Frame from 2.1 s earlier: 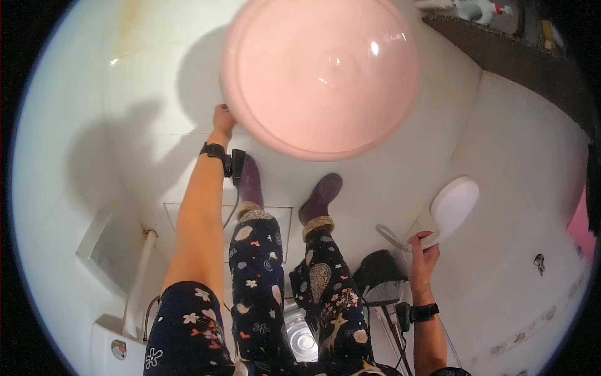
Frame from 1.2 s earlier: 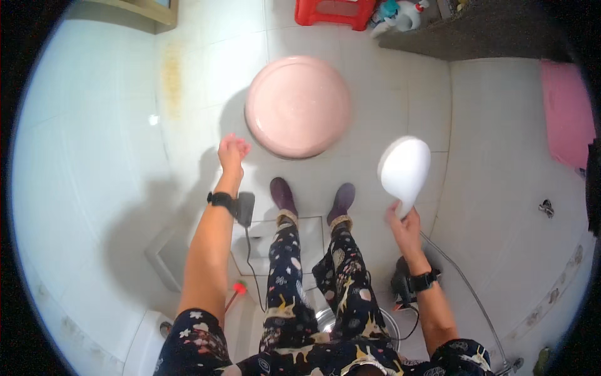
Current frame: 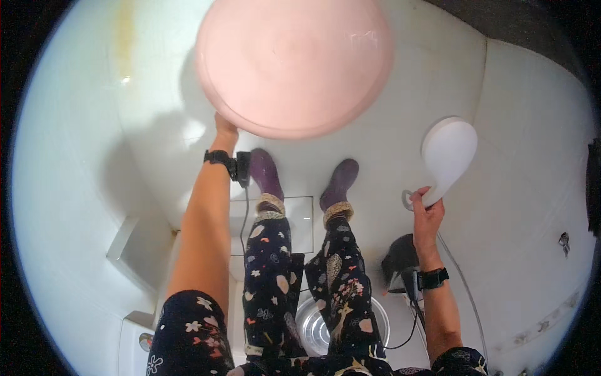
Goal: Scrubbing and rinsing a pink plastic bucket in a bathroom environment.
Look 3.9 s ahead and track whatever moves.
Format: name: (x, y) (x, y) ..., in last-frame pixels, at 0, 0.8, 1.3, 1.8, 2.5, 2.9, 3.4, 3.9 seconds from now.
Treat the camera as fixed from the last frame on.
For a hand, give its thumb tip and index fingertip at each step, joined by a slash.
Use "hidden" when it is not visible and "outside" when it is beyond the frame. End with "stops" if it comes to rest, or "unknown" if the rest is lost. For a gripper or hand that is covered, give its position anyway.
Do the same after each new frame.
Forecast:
pink plastic bucket with gray handle: (295, 55) (234, 32) outside outside (223, 64) (202, 56) (249, 15) (205, 11)
white handheld shower head: (447, 156) (428, 91) hidden (536, 35) hidden outside (456, 137) (412, 86)
left hand: (229, 99)/(235, 94) (136, 35)/(171, 43) outside (233, 17)/(222, 19) (266, 202)/(255, 184) (243, 179)/(231, 151) outside outside/(153, 11)
right hand: (415, 195)/(419, 193) (395, 203)/(397, 191) (433, 72)/(420, 66) (505, 132)/(500, 126) (434, 13)/(430, 23) (441, 104)/(442, 83) (419, 217)/(420, 210) (387, 197)/(386, 186)

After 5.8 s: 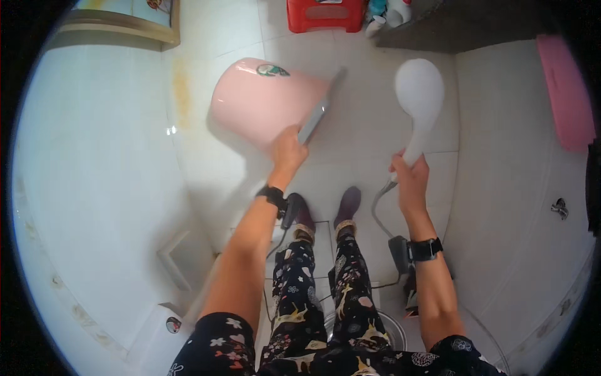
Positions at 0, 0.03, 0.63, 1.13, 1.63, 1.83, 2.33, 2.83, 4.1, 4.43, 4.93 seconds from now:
pink plastic bucket with gray handle: (270, 105) (274, 106) (282, 107) (301, 118) (314, 115) (323, 107) (333, 111) (329, 114) (324, 153) (296, 173) (294, 201)
white handheld shower head: (420, 99) (424, 101) (374, 95) (373, 66) (397, 155) (416, 149) (426, 137) (334, 106) (480, 347) outside outside
left hand: (302, 134)/(292, 126) (308, 142)/(301, 132) (312, 151)/(313, 142) (327, 182)/(330, 174) (344, 165)/(349, 156) (356, 129)/(355, 118) (276, 131)/(270, 121) (275, 133)/(275, 128) (304, 172)/(305, 145) (271, 144)/(268, 150) (241, 180)/(240, 184)
right hand: (393, 155)/(395, 154) (398, 156)/(401, 155) (385, 159)/(388, 155) (369, 139)/(371, 138) (392, 203)/(393, 202) (400, 196)/(402, 193) (402, 185)/(403, 181) (349, 173)/(348, 162) (439, 327)/(442, 323) (417, 374)/(421, 371) outside

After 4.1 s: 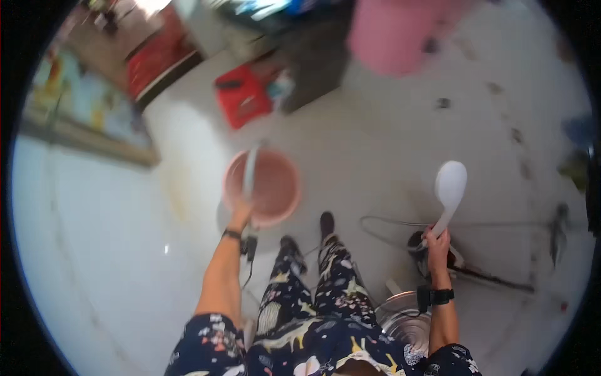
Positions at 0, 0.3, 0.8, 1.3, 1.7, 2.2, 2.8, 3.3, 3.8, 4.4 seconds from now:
pink plastic bucket with gray handle: (262, 186) (257, 211) (261, 224) (262, 226) (269, 232) (270, 216) (221, 243) (219, 201) (222, 164) (218, 147)
white handheld shower head: (450, 191) (503, 286) hidden (573, 220) (573, 220) (573, 220) (573, 220) hidden hidden hidden
steel wool scrubber: (228, 85) (228, 85) (228, 85) (228, 85) (228, 85) (228, 85) (228, 85) (228, 85) (228, 85) (224, 100)
left hand: (257, 203)/(250, 188) (231, 198)/(231, 203) (219, 220)/(221, 224) (212, 224)/(215, 229) (225, 230)/(226, 235) (227, 226)/(227, 228) (209, 232)/(209, 236) (208, 216)/(205, 218) (218, 189)/(219, 197) (216, 163)/(214, 166)
right hand: (429, 231)/(431, 228) (468, 290)/(473, 287) (552, 281)/(560, 280) (557, 241)/(562, 231) (531, 268)/(535, 264) (490, 278)/(493, 275) (424, 223)/(424, 217) (303, 130)/(302, 130) (251, 97)/(247, 91) (243, 114)/(237, 106)

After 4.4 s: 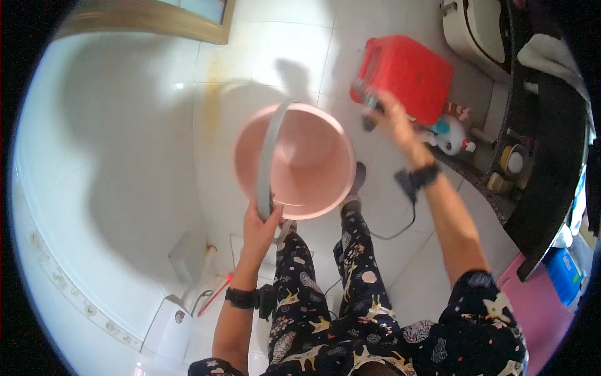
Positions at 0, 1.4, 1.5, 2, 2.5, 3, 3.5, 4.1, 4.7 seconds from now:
pink plastic bucket with gray handle: (295, 161) (303, 162) (310, 160) (313, 166) (309, 165) (313, 156) (313, 156) (320, 157) (325, 144)
steel wool scrubber: (368, 102) (309, 96) (313, 91) (327, 130) (335, 145) (355, 153) (331, 155) (353, 149) (335, 140)
left hand: (281, 206)/(274, 196) (296, 191)/(286, 188) (301, 183)/(295, 177) (321, 204)/(319, 195) (311, 229)/(310, 217) (314, 229)/(312, 218) (311, 236)/(310, 225) (316, 230)/(316, 219) (265, 125)/(286, 129)
right hand: (366, 113)/(367, 90) (319, 104)/(310, 86) (323, 100)/(316, 84) (336, 143)/(331, 120) (334, 161)/(338, 146) (369, 170)/(365, 142) (344, 168)/(338, 158) (366, 159)/(359, 139) (340, 152)/(330, 120)

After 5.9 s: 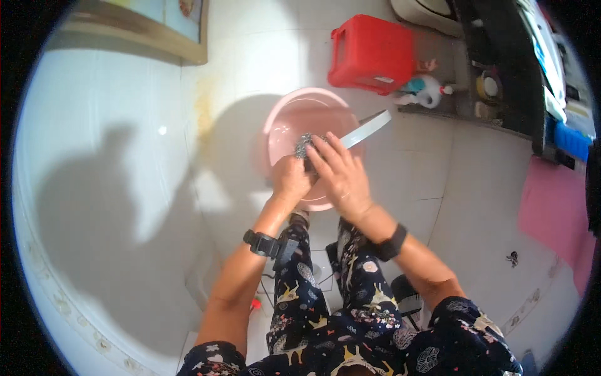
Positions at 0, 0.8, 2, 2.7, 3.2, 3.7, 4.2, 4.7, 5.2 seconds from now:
pink plastic bucket with gray handle: (312, 143) (330, 145) (323, 124) (320, 131) (323, 133) (324, 145) (305, 155) (313, 158) (307, 153)
steel wool scrubber: (305, 149) (379, 105) (303, 133) (355, 84) (352, 80) (349, 102) (305, 128) (307, 143) (354, 131)
left hand: (319, 166)/(307, 161) (314, 158)/(304, 164) (318, 149)/(313, 145) (301, 162)/(296, 162) (303, 150)/(296, 148) (314, 168)/(305, 167) (273, 205)/(267, 209) (279, 209)/(275, 211) (291, 214)/(291, 208)
right hand: (325, 171)/(311, 149) (384, 113)/(381, 95) (319, 156)/(309, 131) (361, 103)/(359, 79) (362, 98)/(357, 76) (355, 118)/(354, 98) (309, 142)/(312, 124) (318, 158)/(316, 139) (360, 138)/(357, 118)

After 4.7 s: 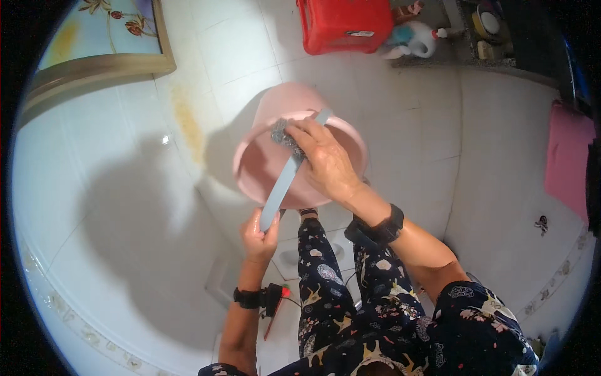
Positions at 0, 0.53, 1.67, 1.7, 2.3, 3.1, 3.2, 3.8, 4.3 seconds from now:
pink plastic bucket with gray handle: (299, 149) (290, 145) (264, 147) (267, 146) (266, 135) (261, 130) (256, 129) (270, 123) (288, 119)
steel wool scrubber: (285, 135) (340, 108) (302, 138) (319, 131) (281, 107) (261, 106) (254, 126) (327, 120) (352, 122)
left hand: (274, 214)/(270, 217) (287, 218)/(284, 212) (308, 179)/(296, 164) (304, 177)/(294, 163) (288, 168)/(282, 154) (280, 156)/(271, 136) (278, 156)/(268, 134) (315, 155)/(296, 135) (246, 168)/(253, 167)
right hand: (302, 149)/(294, 128) (349, 114)/(341, 92) (305, 149)/(307, 133) (310, 144)/(310, 131) (289, 121)/(280, 96) (270, 132)/(259, 99) (271, 146)/(256, 115) (338, 124)/(323, 115) (360, 125)/(348, 117)

